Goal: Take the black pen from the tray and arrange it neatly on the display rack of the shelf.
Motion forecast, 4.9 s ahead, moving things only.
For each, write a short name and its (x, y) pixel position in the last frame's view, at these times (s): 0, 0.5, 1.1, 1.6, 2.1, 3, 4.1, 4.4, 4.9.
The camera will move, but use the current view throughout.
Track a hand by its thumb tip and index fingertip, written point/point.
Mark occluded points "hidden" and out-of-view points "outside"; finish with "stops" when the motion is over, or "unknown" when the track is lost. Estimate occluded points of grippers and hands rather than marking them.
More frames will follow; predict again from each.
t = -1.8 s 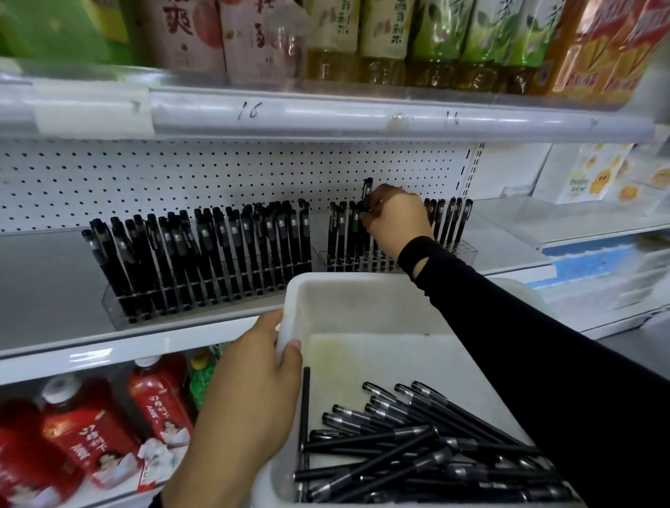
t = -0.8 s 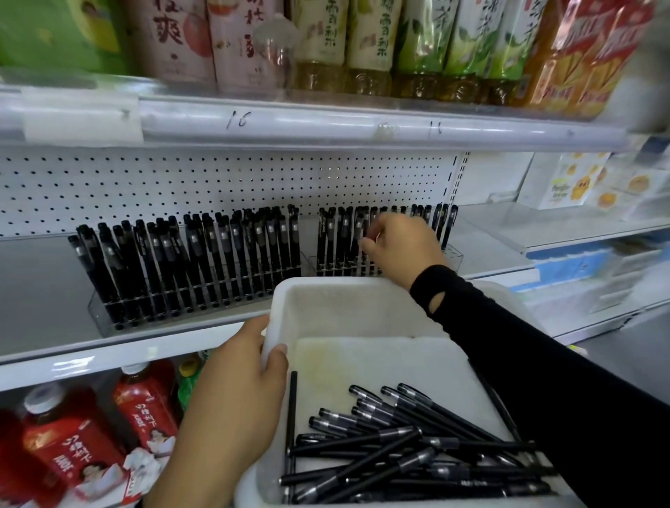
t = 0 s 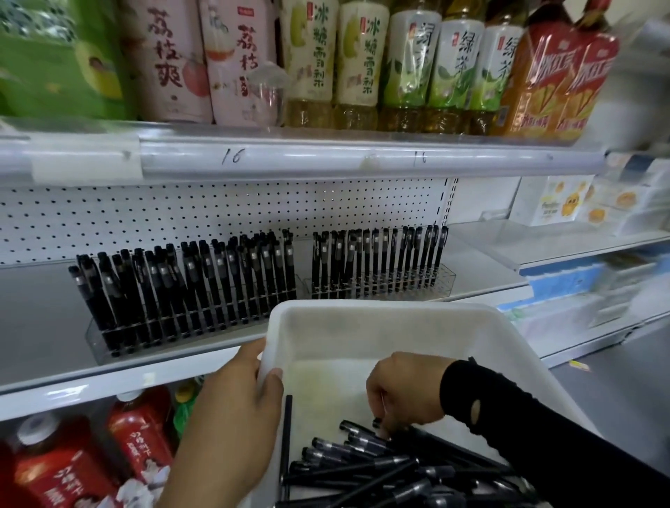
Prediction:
black pen: (419, 440) (383, 376) (351, 374) (355, 339) (391, 227) (364, 255) hidden hidden hidden
black pen: hidden (430, 428) (430, 428) (430, 428) (430, 428) (430, 428) (408, 395) (390, 236) (366, 260)
left hand: (276, 358)/(280, 326) (275, 357)/(278, 326) (275, 359)/(277, 323) (277, 359)/(277, 323) (279, 360)/(283, 326) (276, 362)/(285, 331) (276, 365)/(282, 336) (280, 356)/(294, 334) (283, 359)/(291, 331)
right hand: (378, 433)/(383, 416) (358, 324)/(357, 328) (344, 392)/(342, 384) (353, 333)/(352, 328) (386, 228)/(386, 227) (349, 269)/(363, 274) (388, 391)/(406, 388) (385, 226)/(385, 228) (363, 256)/(369, 260)

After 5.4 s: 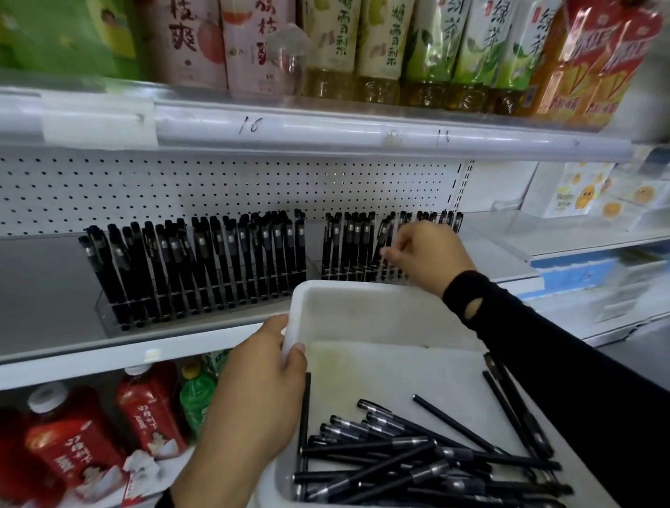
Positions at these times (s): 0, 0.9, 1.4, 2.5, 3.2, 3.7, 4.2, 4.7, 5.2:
white plastic tray: (423, 397) (427, 400) (430, 400) (418, 394) (414, 391) (425, 395) (442, 398) (439, 397) (436, 399)
black pen: hidden (358, 401) (345, 402) (390, 222) (389, 243) (398, 247) hidden hidden hidden
black pen: hidden hidden hidden hidden hidden hidden hidden (409, 426) (410, 364)
right hand: (382, 254)/(396, 266) (392, 398)/(401, 410) (336, 396)/(335, 374) (391, 213)/(389, 220) (382, 250)/(395, 241) (396, 248)/(402, 249) (380, 395)/(401, 384) (376, 431)/(406, 406) (393, 333)/(399, 343)

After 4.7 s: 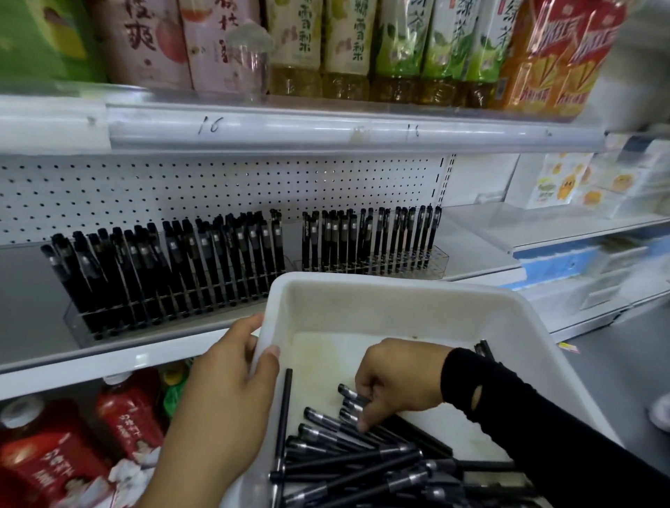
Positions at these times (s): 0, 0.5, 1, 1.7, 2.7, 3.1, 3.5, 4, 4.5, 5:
black pen: (387, 423) (387, 360) (405, 214) (379, 235) hidden hidden hidden hidden hidden hidden
black pen: hidden (378, 417) (378, 417) (378, 417) (381, 417) (370, 389) (400, 233) (388, 222) (388, 236) (387, 238)
right hand: (354, 429)/(385, 402) (369, 330)/(376, 340) (406, 209)/(404, 207) (372, 239)/(380, 242) (366, 426)/(386, 407) (359, 390)/(371, 386) (391, 227)/(395, 221) (383, 219)/(388, 219) (381, 240)/(390, 239) (387, 245)/(394, 248)

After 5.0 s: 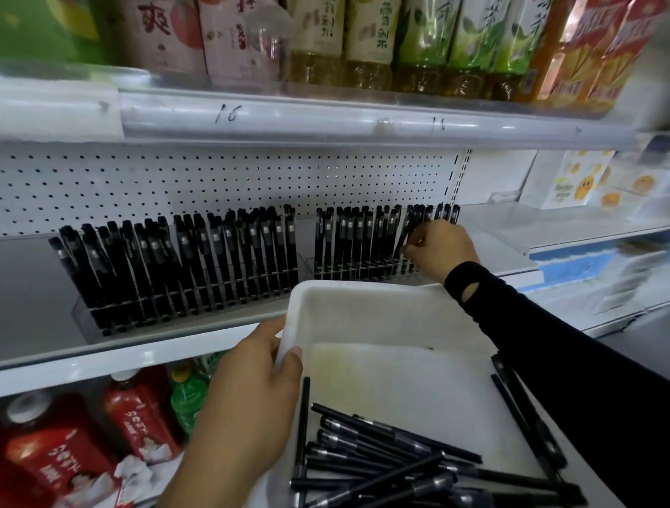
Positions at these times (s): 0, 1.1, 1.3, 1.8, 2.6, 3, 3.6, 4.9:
white plastic tray: (427, 400) (442, 402) (449, 399) (444, 400) (438, 398) (437, 396) (437, 396) (448, 405)
black pen: (372, 429) (368, 395) (385, 414) (403, 361) (422, 219) (415, 217) (412, 235) hidden
black pen: (418, 438) (418, 438) (418, 438) (418, 438) (418, 438) (418, 438) (418, 438) (393, 353)
left hand: (296, 342)/(309, 314) (313, 324)/(314, 322) (317, 317)/(314, 322) (315, 298)/(306, 324) (311, 306)/(309, 325) stops
right hand: (404, 245)/(411, 247) (365, 386)/(353, 397) (365, 391)/(361, 411) (385, 350)/(393, 331) (419, 223)/(423, 221) (416, 218)/(415, 216) (405, 244)/(418, 242) (402, 353)/(383, 354)

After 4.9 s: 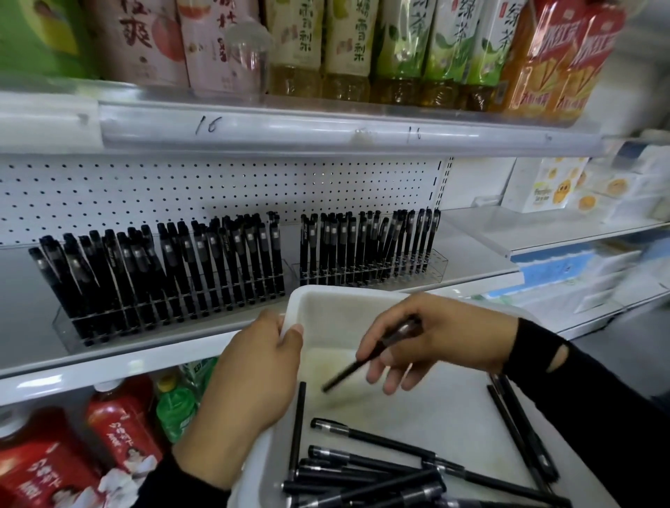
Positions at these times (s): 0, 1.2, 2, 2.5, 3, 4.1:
black pen: (372, 355) (405, 238) hidden hidden hidden hidden
black pen: (372, 464) (372, 464) (372, 464) (376, 441) (384, 362) (413, 239)
right hand: (383, 355)/(364, 356) (404, 235)/(407, 245) (388, 303)/(407, 310) (368, 439)/(365, 420) (376, 357)/(388, 359) (402, 244)/(414, 245)

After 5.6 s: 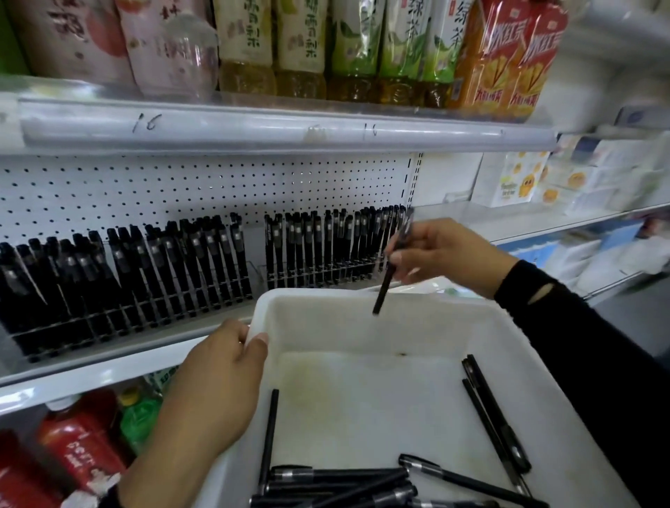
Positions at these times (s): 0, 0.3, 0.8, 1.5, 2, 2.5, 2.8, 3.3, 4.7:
black pen: (393, 262) (404, 212) (386, 234) hidden hidden hidden hidden hidden hidden
black pen: hidden hidden hidden hidden (316, 487) (372, 362) (371, 338) (412, 215) (392, 239)
right hand: (395, 251)/(391, 249) (402, 215)/(400, 213) (387, 236)/(392, 236) (362, 290)/(376, 296) (313, 499)/(315, 468) (349, 356)/(360, 356) (360, 314)/(368, 329) (413, 207)/(410, 217) (352, 376)/(365, 361)

